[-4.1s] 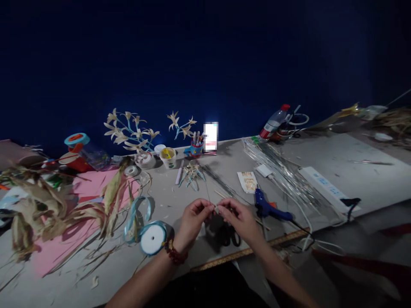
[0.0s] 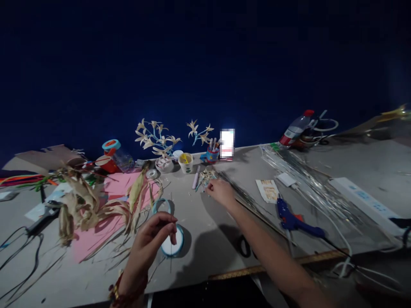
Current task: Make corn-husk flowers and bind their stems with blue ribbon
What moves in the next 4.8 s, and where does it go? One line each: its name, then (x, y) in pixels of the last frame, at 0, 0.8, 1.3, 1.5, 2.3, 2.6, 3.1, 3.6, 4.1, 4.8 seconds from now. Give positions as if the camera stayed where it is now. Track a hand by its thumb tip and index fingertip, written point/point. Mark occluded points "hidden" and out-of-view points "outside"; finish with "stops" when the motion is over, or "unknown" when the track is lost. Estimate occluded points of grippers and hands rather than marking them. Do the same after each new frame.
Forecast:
corn-husk flower with blue stem: (209, 183) (212, 182) (252, 172) (252, 179) (222, 202) stops
thin metal wire: (171, 250) (192, 221) (195, 229) (196, 234) (200, 249) (200, 250) (196, 245) (196, 249) (201, 235) (202, 235)
left hand: (173, 224)/(176, 222) (189, 207)/(193, 212) (155, 213)/(156, 213) unknown
right hand: (208, 187)/(209, 190) (208, 186)/(211, 189) (246, 176)/(249, 179) (247, 184)/(252, 187) (221, 207)/(222, 207) (220, 207)/(222, 207) (216, 210)/(217, 213) (215, 209)/(215, 211) (216, 207)/(216, 209) (217, 206)/(216, 209)

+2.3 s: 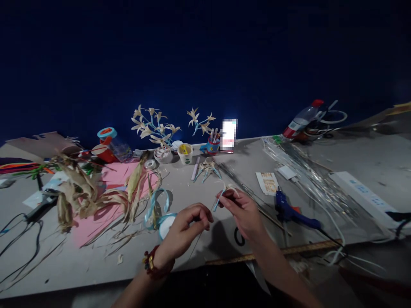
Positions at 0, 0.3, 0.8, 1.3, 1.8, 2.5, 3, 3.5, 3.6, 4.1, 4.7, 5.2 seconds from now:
thin metal wire: (198, 240) (198, 240) (194, 235) (194, 238) (199, 225) (201, 225) (197, 236) (195, 236) (194, 236) (194, 236) (204, 213) (205, 212)
left hand: (210, 219)/(208, 230) (210, 222)/(208, 233) (210, 212)/(207, 215) (210, 213)/(208, 215) (207, 212)/(209, 210) (208, 211)/(209, 213) (211, 212)/(210, 210) (210, 211)/(208, 212) (209, 211)/(208, 212) (207, 211)/(208, 213) (206, 210)/(207, 211) (205, 209)/(206, 212)
right hand: (221, 198)/(221, 198) (220, 198)/(221, 198) (215, 201)/(216, 204) (215, 201)/(215, 203) (215, 199)/(215, 201) (216, 198)/(215, 200) (216, 198)/(215, 200) (214, 200)/(212, 199) (212, 203)/(213, 202) (211, 205)/(212, 206) stops

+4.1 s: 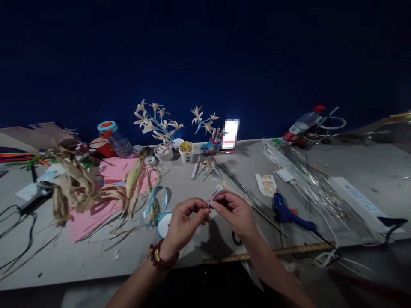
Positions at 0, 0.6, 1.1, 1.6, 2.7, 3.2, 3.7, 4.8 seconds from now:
corn-husk flower with blue stem: (217, 192) (217, 192) (216, 190) (217, 190) (216, 190) (217, 190) (219, 190) (208, 183)
thin metal wire: (195, 234) (206, 211) (206, 210) (207, 211) (205, 211) (205, 211) (206, 212) (197, 208)
left hand: (209, 209)/(209, 211) (208, 208)/(208, 210) (206, 207)/(207, 210) (207, 208)/(209, 211) (207, 207)/(208, 210) (208, 207)/(208, 209) (208, 206)/(208, 209) (199, 202)/(199, 204)
right hand: (213, 203)/(214, 205) (212, 202)/(213, 205) (210, 202)/(211, 206) (211, 203)/(212, 205) (210, 205)/(211, 206) (211, 205)/(211, 206) (211, 206)/(210, 204) (294, 218)/(286, 207)

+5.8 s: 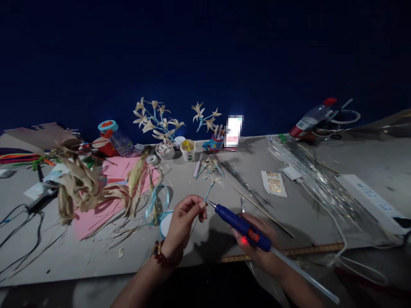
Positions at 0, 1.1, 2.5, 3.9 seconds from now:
blue hot glue gun: hidden (240, 225) (244, 225) (285, 204)

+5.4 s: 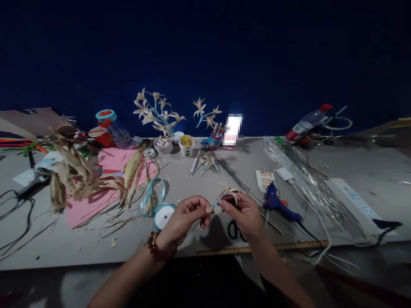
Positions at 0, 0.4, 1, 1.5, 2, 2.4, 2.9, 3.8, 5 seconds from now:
corn-husk flower with blue stem: (224, 194) (220, 193) (216, 192) (219, 191) (219, 190) (217, 192) (216, 192) (214, 191) (118, 190)
thin metal wire: (195, 225) (193, 224) (189, 224) (191, 224) (191, 223) (190, 224) (188, 224) (187, 223) (122, 226)
left hand: (212, 208)/(210, 213) (208, 206)/(206, 211) (204, 207)/(201, 211) (206, 207)/(203, 212) (205, 206)/(203, 212) (204, 207)/(201, 213) (203, 207)/(200, 213) (202, 205)/(200, 210) (120, 215)/(117, 217)
right hand: (220, 201)/(221, 203) (215, 200)/(217, 201) (210, 200)/(211, 203) (213, 200)/(214, 204) (213, 201)/(214, 202) (212, 201)/(212, 204) (210, 201)/(210, 203) (210, 200)/(210, 201) (164, 194)/(157, 194)

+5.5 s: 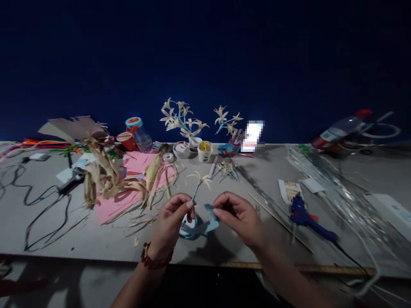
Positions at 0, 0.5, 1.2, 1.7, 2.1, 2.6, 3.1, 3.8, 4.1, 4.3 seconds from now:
corn-husk flower with blue stem: (200, 182) (224, 185) (226, 187) (226, 188) (231, 193) (233, 194) (233, 194) (234, 195) stops
spool of blue ribbon: (189, 226) (207, 229) (204, 227) (175, 226) (175, 224) (175, 225) (176, 225) (178, 225) stops
left hand: (192, 201)/(191, 205) (213, 206)/(211, 208) (213, 207)/(213, 210) (214, 207)/(214, 211) (212, 212)/(219, 212) (214, 214)/(221, 213) (216, 212)/(219, 216) (218, 215)/(221, 218) stops
right hand: (215, 209)/(216, 209) (219, 206)/(222, 209) (218, 202)/(224, 203) (219, 204)/(222, 207) (220, 203)/(224, 207) (221, 203)/(225, 207) (224, 207)/(226, 208) (226, 205)/(226, 203) (227, 207)/(228, 204) (228, 212)/(227, 204)

